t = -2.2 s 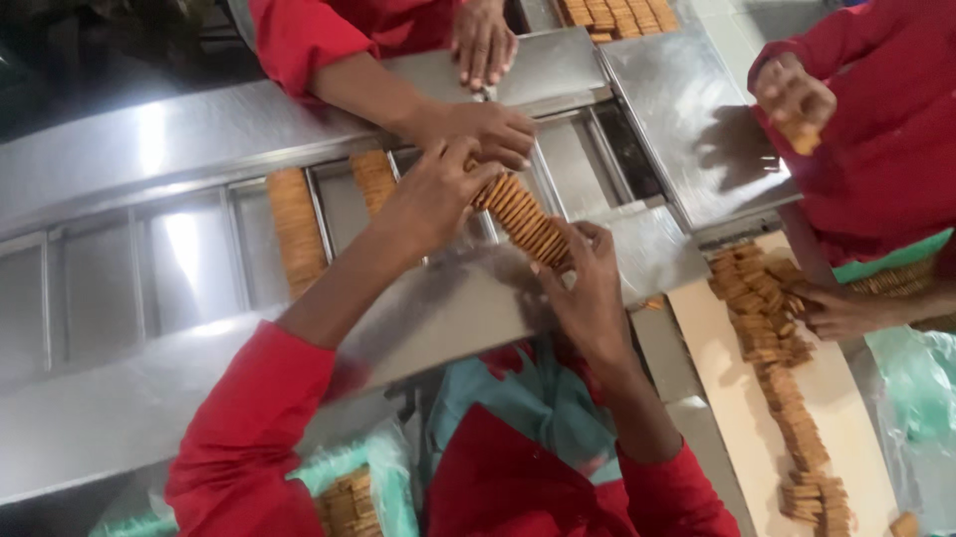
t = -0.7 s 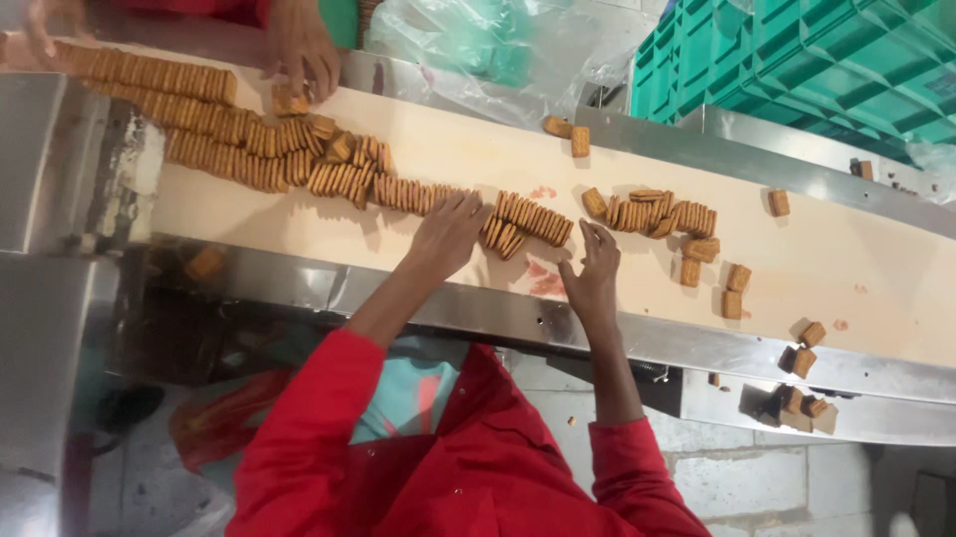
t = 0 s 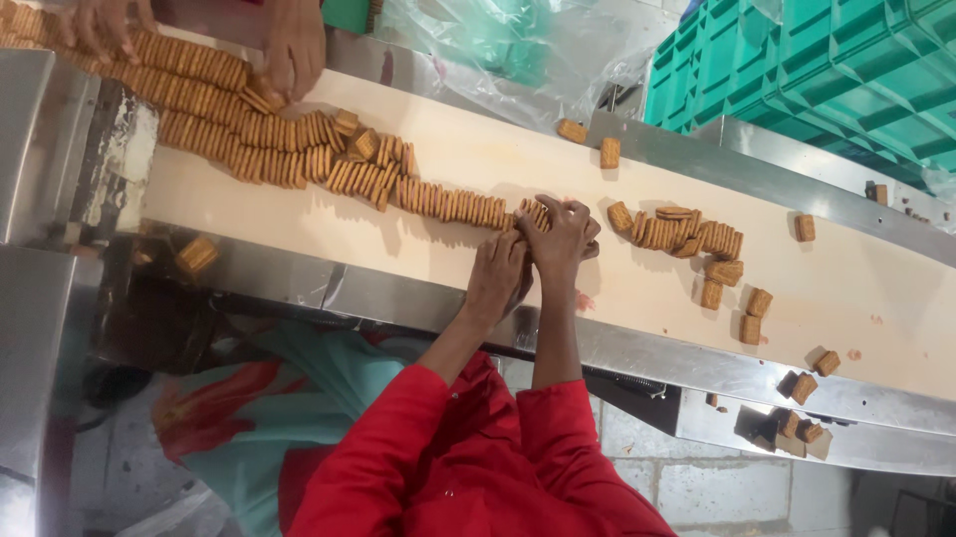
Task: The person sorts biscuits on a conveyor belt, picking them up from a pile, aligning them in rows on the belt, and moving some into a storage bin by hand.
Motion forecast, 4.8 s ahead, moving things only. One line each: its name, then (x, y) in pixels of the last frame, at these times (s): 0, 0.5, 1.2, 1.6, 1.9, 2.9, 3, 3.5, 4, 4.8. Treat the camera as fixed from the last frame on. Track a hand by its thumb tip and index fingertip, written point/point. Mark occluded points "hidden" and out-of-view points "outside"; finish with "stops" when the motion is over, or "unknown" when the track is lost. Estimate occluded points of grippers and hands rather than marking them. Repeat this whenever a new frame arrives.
row of stacked golden biscuits: (538, 218) (585, 244) (603, 253) (610, 259) (617, 274) outside outside hidden hidden hidden
row of stacked golden biscuits: (683, 234) (683, 234) (683, 234) (683, 234) (683, 234) (683, 234) (683, 234) (683, 234) (683, 234) (770, 288)
left hand: (526, 263)/(524, 241) (545, 254)/(540, 236) (565, 231)/(556, 230) (577, 253)/(582, 236) (594, 272)/(593, 262) outside outside outside (501, 268)/(501, 244) (630, 317)/(649, 288)
right hand: (517, 217)/(537, 204) (574, 247)/(587, 234) (609, 279)/(628, 242) (614, 284)/(626, 243) (625, 294)/(636, 262) outside outside (357, 443)/(335, 431) (723, 313)/(751, 268) (663, 338)/(681, 302)

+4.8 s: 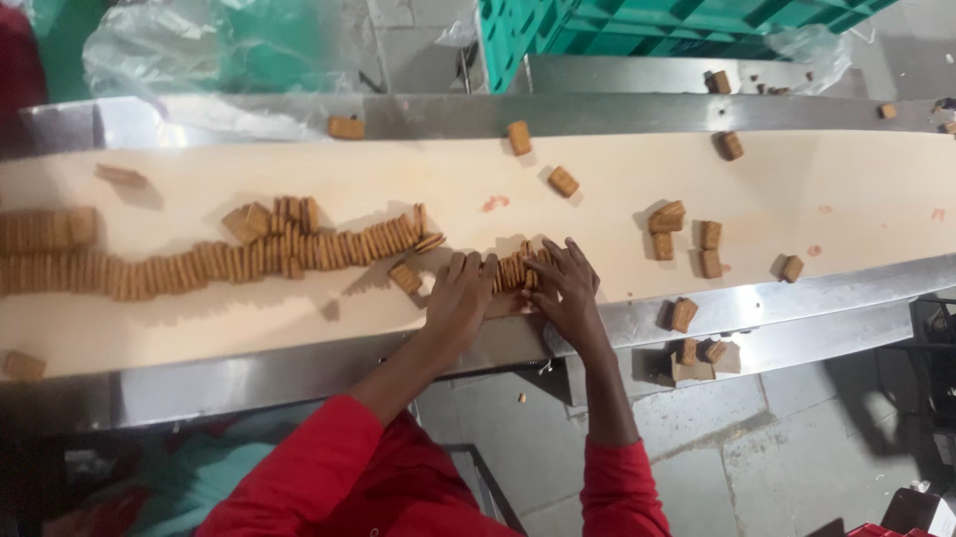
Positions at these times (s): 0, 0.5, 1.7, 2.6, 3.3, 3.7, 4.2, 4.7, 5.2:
row of stacked golden biscuits: (518, 270) (562, 269) (568, 285) (380, 343) hidden hidden hidden hidden hidden
left hand: (485, 290)/(493, 256) (495, 298)/(505, 262) (564, 313)/(564, 263) (396, 340)/(381, 312) outside outside outside outside outside
right hand: (526, 297)/(528, 259) (628, 270)/(640, 252) (581, 307)/(586, 249) unknown

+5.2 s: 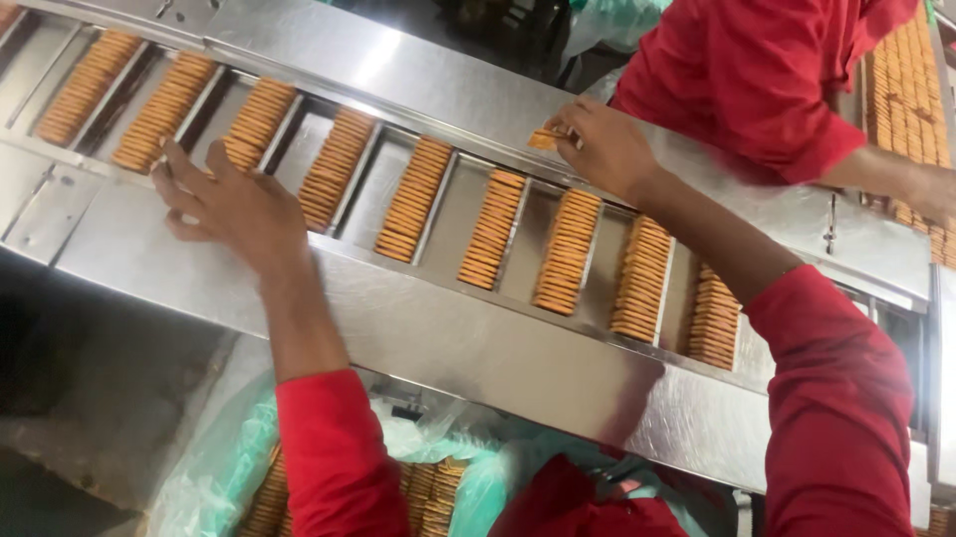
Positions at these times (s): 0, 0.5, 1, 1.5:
single golden biscuit: (547, 140) (604, 213) (466, 157) (373, 135)
left hand: (256, 180)/(218, 146) (261, 185)/(235, 146) (228, 168)/(167, 134) (239, 273)/(165, 249)
right hand: (560, 146)/(555, 128) (623, 225)/(619, 203) (481, 165)/(477, 142) (387, 137)/(379, 125)

